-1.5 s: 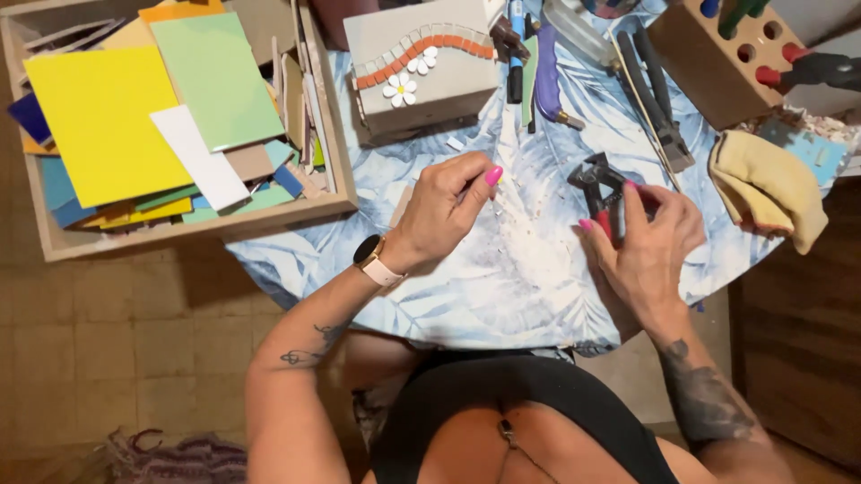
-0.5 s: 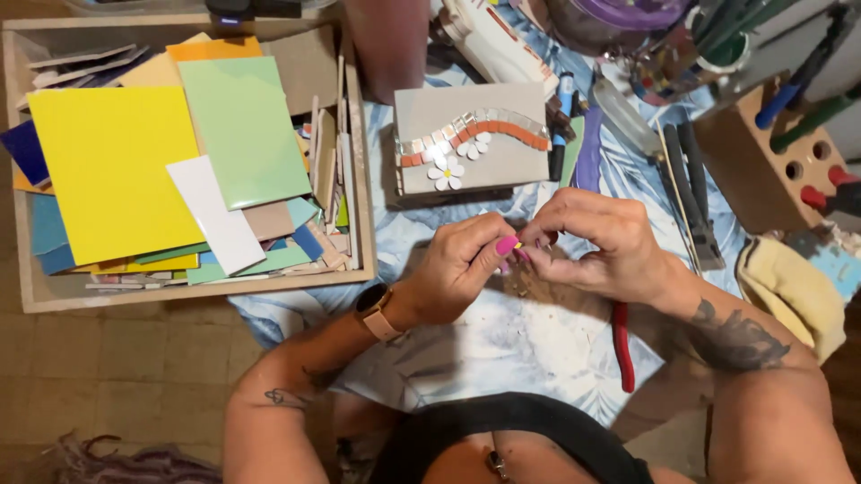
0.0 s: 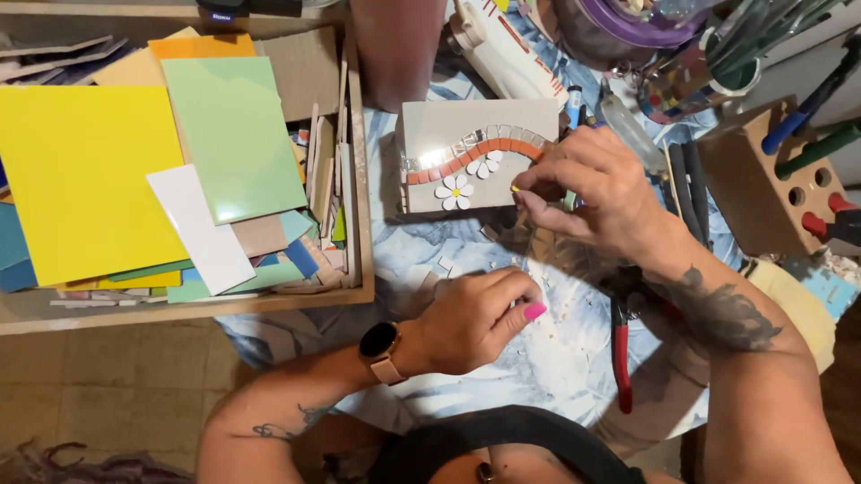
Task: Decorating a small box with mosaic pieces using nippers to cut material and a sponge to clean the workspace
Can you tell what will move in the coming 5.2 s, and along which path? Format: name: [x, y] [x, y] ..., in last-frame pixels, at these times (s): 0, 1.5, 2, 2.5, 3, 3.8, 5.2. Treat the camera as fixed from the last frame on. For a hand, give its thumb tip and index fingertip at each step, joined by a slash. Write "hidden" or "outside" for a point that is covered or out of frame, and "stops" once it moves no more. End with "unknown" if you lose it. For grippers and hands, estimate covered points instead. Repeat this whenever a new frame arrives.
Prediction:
tiny yellow mosaic piece: [515, 190] [482, 159] stops
left hand: [537, 302]/[537, 306] [541, 344]/[529, 336] [542, 348]/[528, 339] [540, 348]/[527, 341] [541, 351]/[527, 344] [545, 361]/[535, 341] [542, 363]/[527, 342]
right hand: [517, 191]/[523, 183] [484, 161]/[482, 146] [486, 160]/[488, 147] [485, 155]/[483, 149] [484, 159]/[485, 149] [573, 161]/[559, 158] [489, 165]/[488, 150]

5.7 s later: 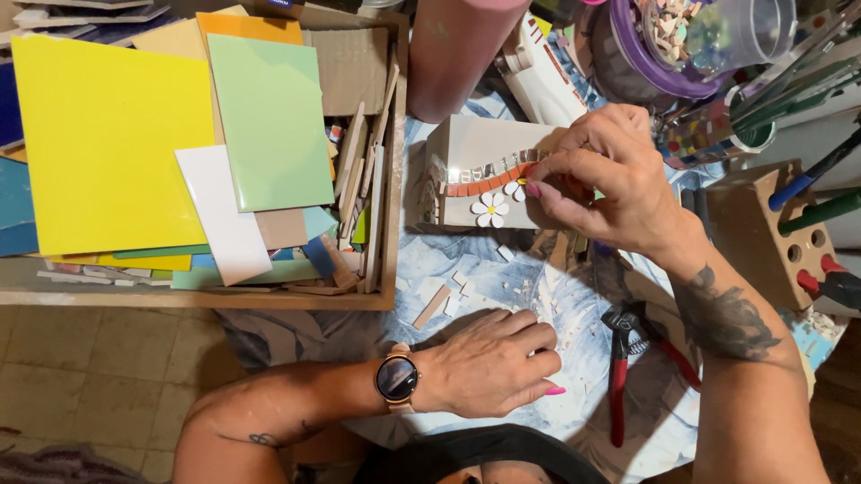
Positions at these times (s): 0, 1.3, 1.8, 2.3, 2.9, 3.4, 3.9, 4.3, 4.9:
long wooden skewer: hidden hidden [744, 304] [744, 304] [743, 303] outside outside outside [845, 301]
left hand: [557, 392]/[541, 367] [556, 397]/[540, 371] [561, 390]/[552, 362] [558, 369]/[559, 346] [548, 375]/[550, 362] [584, 380]/[582, 352] [581, 364]/[571, 364] [551, 310]/[536, 258] [544, 282]/[522, 243]
right hand: [532, 182]/[537, 171] [546, 196]/[537, 182] [699, 196]/[704, 191] [696, 316]/[725, 316] [692, 313]/[724, 330] [684, 298]/[684, 280] [600, 343]/[580, 351] [681, 215]/[638, 212] [601, 216]/[585, 213]

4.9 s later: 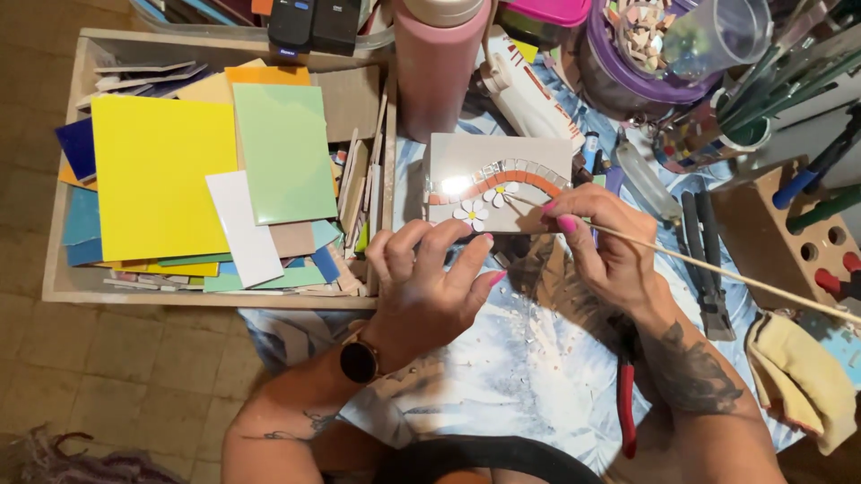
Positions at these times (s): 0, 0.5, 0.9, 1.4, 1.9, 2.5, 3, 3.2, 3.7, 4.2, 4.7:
long wooden skewer: [686, 258] [668, 261] [663, 263] [652, 270] [654, 258] [659, 255] [662, 248] [662, 249] [675, 244] [675, 250] [674, 251]
left hand: [498, 274]/[482, 241] [493, 270]/[481, 243] [490, 270]/[479, 242] [493, 265]/[467, 223] [496, 267]/[469, 229] [495, 265]/[470, 230] [494, 268]/[469, 232] [496, 267]/[470, 231] [494, 271]/[471, 231] [494, 269]/[472, 232] [499, 291]/[481, 236]
right hand: [556, 214]/[544, 213] [550, 215]/[538, 213] [549, 215]/[537, 211] [547, 231]/[529, 225] [554, 225]/[538, 224] [563, 221]/[546, 223] [568, 217]/[551, 217] [566, 218]/[550, 218] [575, 212]/[558, 212] stops

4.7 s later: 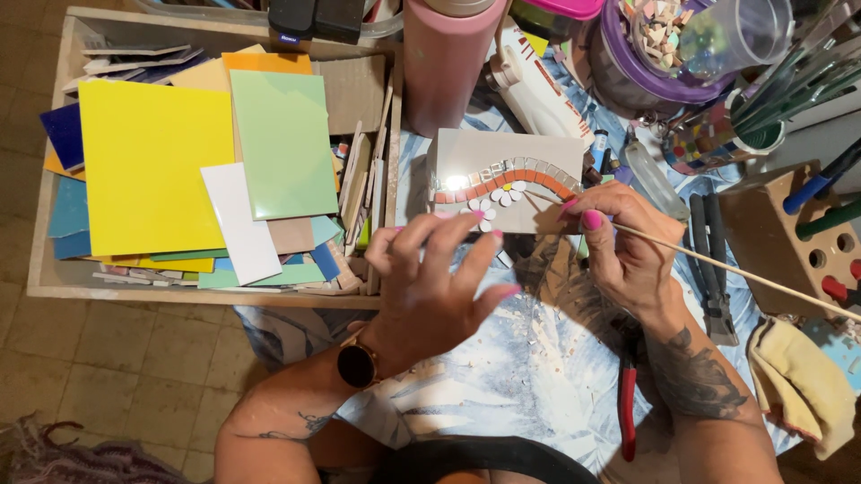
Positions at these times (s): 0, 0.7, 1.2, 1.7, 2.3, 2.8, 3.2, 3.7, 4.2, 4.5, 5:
red-handled tile nippers: [628, 366] [628, 366] [628, 366] [628, 366] [757, 443] outside outside outside outside outside outside
long wooden skewer: [700, 257] [729, 247] [743, 271] [742, 368] stops
tile strip and small tile scraps: hidden [437, 307] [437, 307] [437, 307] [437, 307] [437, 307] [437, 307] [437, 307] [426, 311] [435, 310] [390, 345]
left hand: [513, 294]/[494, 234] [546, 401]/[579, 421] outside outside/[534, 481] [548, 469]/[502, 391] outside outside outside outside outside outside
right hand: [590, 213]/[570, 210] [691, 246]/[646, 245] [727, 360]/[736, 391] [607, 403]/[646, 409] [731, 473]/[727, 470] [715, 482]/outside [511, 307]/[509, 291] [459, 333]/[443, 289] [445, 333]/[433, 306] [444, 319]/[430, 300] [393, 346]/[387, 343]

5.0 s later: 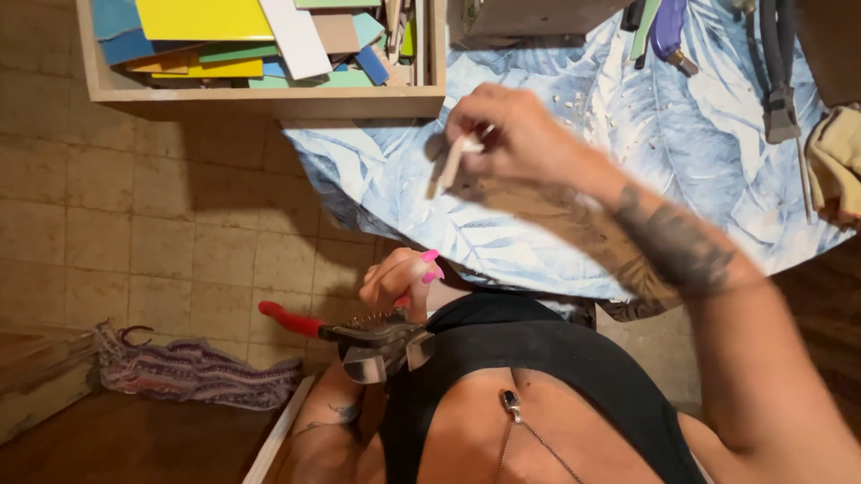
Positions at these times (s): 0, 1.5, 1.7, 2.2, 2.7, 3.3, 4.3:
red-handled tile nippers: [358, 337] [437, 342] [403, 342] [353, 362] [368, 347] [365, 339] [376, 327]
yellow sponge cloth: [835, 161] outside [668, 198] [460, 195] [604, 170] [489, 104] [578, 57]
tile strip and small tile scraps: [453, 161] [397, 148] stops
left hand: [426, 268]/[430, 264] [504, 288]/[510, 268] [483, 283]/[485, 269] [443, 293]/[435, 282] [463, 291]/[453, 276] [446, 288]/[444, 269] [453, 286]/[452, 263]
right hand: [461, 148]/[457, 142] outside [732, 219]/[706, 232] [455, 225]/[442, 201] [597, 188]/[613, 174] [482, 139]/[483, 120] [601, 58]/[627, 30]

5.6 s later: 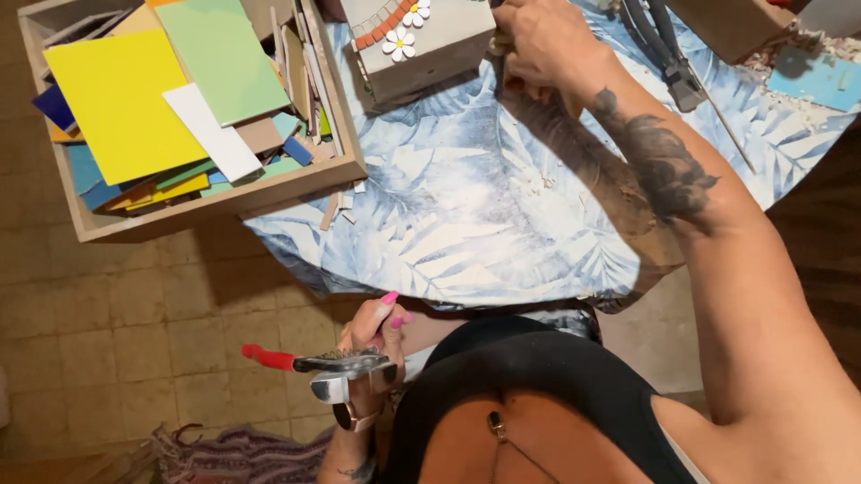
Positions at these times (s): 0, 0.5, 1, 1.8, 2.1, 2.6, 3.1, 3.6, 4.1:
red-handled tile nippers: [331, 366] [325, 357] [324, 353] [339, 344] [347, 334] [365, 336] [372, 316] [389, 299] [500, 204]
yellow sponge cloth: [518, 60] [606, 50] [574, 105] [542, 99] [543, 116] [538, 112] [678, 111] [665, 127] [615, 188]
left hand: [395, 317]/[393, 296] [391, 312]/[387, 289] [391, 307]/[386, 285] [406, 306]/[411, 285] [413, 302]/[414, 277] [433, 301]/[434, 276] [436, 295]/[435, 271] [452, 292]/[454, 262] [488, 251]/[482, 250]
right hand: [519, 55]/[499, 23] [595, 60]/[568, 26] [596, 113]/[559, 93] [560, 122]/[529, 91] [571, 173]/[509, 133] [516, 147]/[517, 103] [657, 135]/[660, 106] [662, 150]/[666, 133] [593, 204]/[595, 179]

